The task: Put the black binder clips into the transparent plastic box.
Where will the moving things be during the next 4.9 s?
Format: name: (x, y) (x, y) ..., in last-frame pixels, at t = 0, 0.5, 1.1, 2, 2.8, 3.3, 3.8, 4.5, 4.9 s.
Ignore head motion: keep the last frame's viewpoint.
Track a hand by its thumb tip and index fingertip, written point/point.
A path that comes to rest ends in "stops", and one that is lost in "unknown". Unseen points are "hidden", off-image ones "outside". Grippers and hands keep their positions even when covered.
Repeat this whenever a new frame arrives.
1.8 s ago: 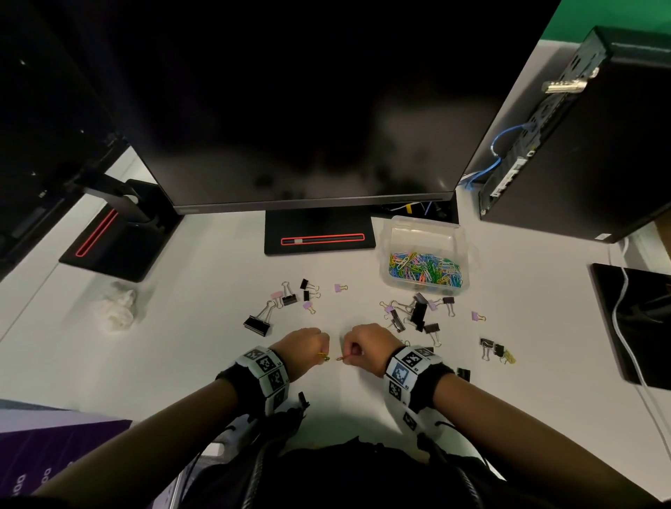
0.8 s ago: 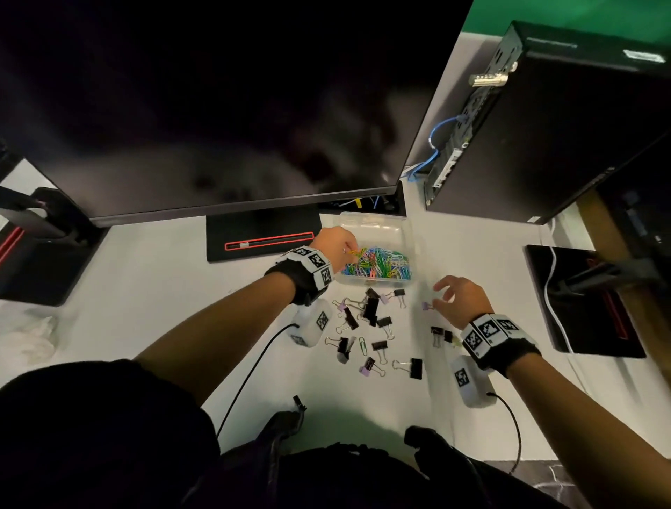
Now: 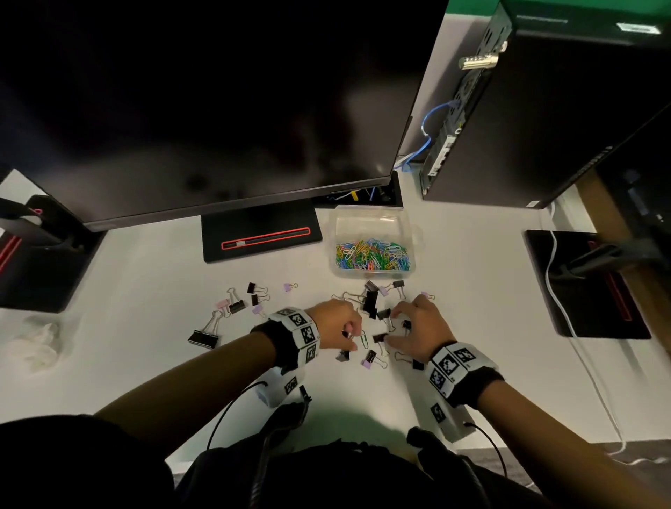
large black binder clip: (204, 337) (204, 337) (204, 337) (222, 340) hidden hidden hidden (303, 257) (353, 225)
large black binder clip: (370, 301) (370, 301) (370, 301) (372, 301) (389, 298) hidden hidden (385, 221) (374, 234)
left hand: (354, 344)/(355, 334) (332, 333)/(335, 317) (279, 351)/(277, 308) (232, 343)/(214, 333) (265, 318)/(259, 319) (295, 325)/(267, 301) (279, 332)/(274, 321) (309, 260)/(304, 263) (357, 225)/(352, 221)
right hand: (386, 340)/(393, 320) (363, 341)/(363, 338) (375, 278)/(374, 281) (364, 313)/(374, 299) (379, 298)/(376, 287) (375, 294)/(363, 278) (369, 307)/(373, 293) (382, 228)/(384, 220) (397, 226)/(395, 205)

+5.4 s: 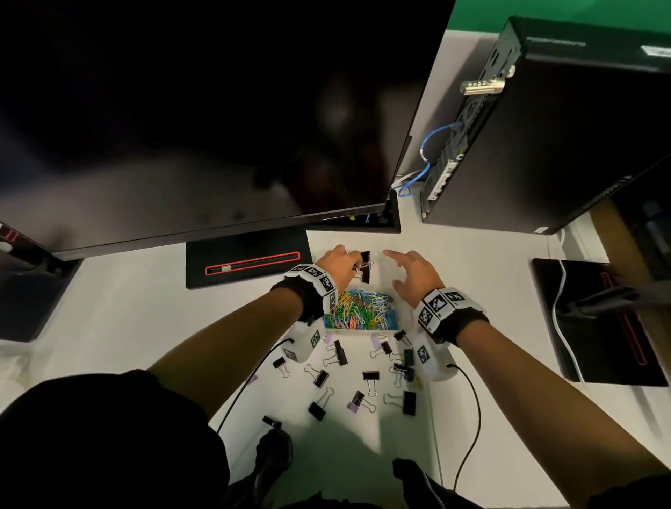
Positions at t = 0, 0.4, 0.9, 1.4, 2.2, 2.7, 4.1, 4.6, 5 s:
small black binder clip: (248, 323) (248, 323) (248, 323) (248, 323) (248, 323) (264, 329) hidden hidden hidden
bunch of binder clips: hidden hidden hidden hidden hidden hidden (345, 379) (368, 371) (376, 367)
small purple binder clip: (274, 317) (274, 317) (274, 317) (274, 317) (274, 317) (282, 319) (301, 323) (301, 323) hidden
left hand: (351, 268)/(358, 258) (328, 278)/(344, 261) (283, 289)/(301, 277) (274, 397)/(256, 340) (251, 354)/(229, 297) (280, 361)/(271, 316) (320, 382)/(329, 355) (317, 360)/(323, 356) (336, 270)/(343, 271)
right hand: (396, 280)/(387, 250) (386, 279)/(371, 251) (392, 296)/(380, 282) (430, 359)/(412, 332) (422, 366)/(427, 324) (399, 378)/(387, 345) (336, 400)/(345, 378) (356, 387)/(359, 372) (362, 385)/(370, 375)

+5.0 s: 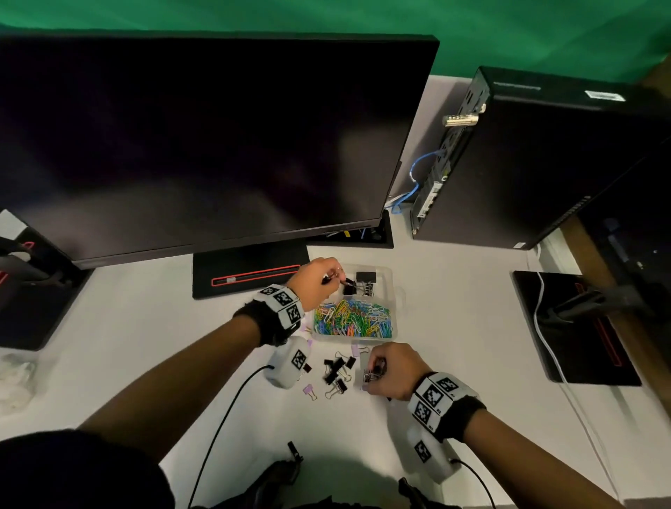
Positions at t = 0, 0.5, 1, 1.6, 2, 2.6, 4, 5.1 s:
large black binder clip: (376, 396) (376, 396) (376, 396) (376, 396) (376, 396) (348, 396) hidden hidden
bunch of binder clips: (375, 368) (386, 365) (388, 304) (362, 280) stops
left hand: (337, 278)/(343, 280) (346, 260)/(348, 250) (288, 318)/(294, 305) (315, 364)/(305, 313) (323, 386)/(312, 340) (325, 378)/(334, 359) (320, 279)/(337, 273) (339, 405)/(338, 360)
right hand: (362, 386)/(370, 376) (374, 381)/(378, 371) (372, 319)/(379, 312) (382, 299)/(376, 294) (383, 404)/(381, 347) (346, 409)/(341, 366) (379, 339)/(380, 334) (385, 409)/(384, 386)

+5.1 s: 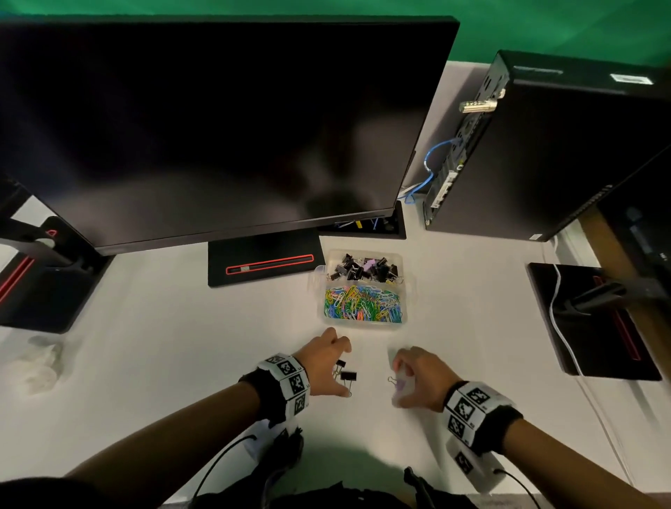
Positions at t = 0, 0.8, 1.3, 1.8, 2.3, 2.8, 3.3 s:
left hand: (351, 392)/(350, 348) (343, 376)/(349, 370) (322, 346)/(329, 349) (316, 416)/(320, 394) (320, 403)/(313, 389) (328, 335)/(327, 337) (353, 256)/(361, 258)
right hand: (397, 397)/(396, 375) (385, 379)/(385, 376) (368, 390)/(374, 385) (328, 386)/(317, 370) (328, 378)/(339, 371) (365, 284)/(369, 297) (382, 257)/(374, 258)

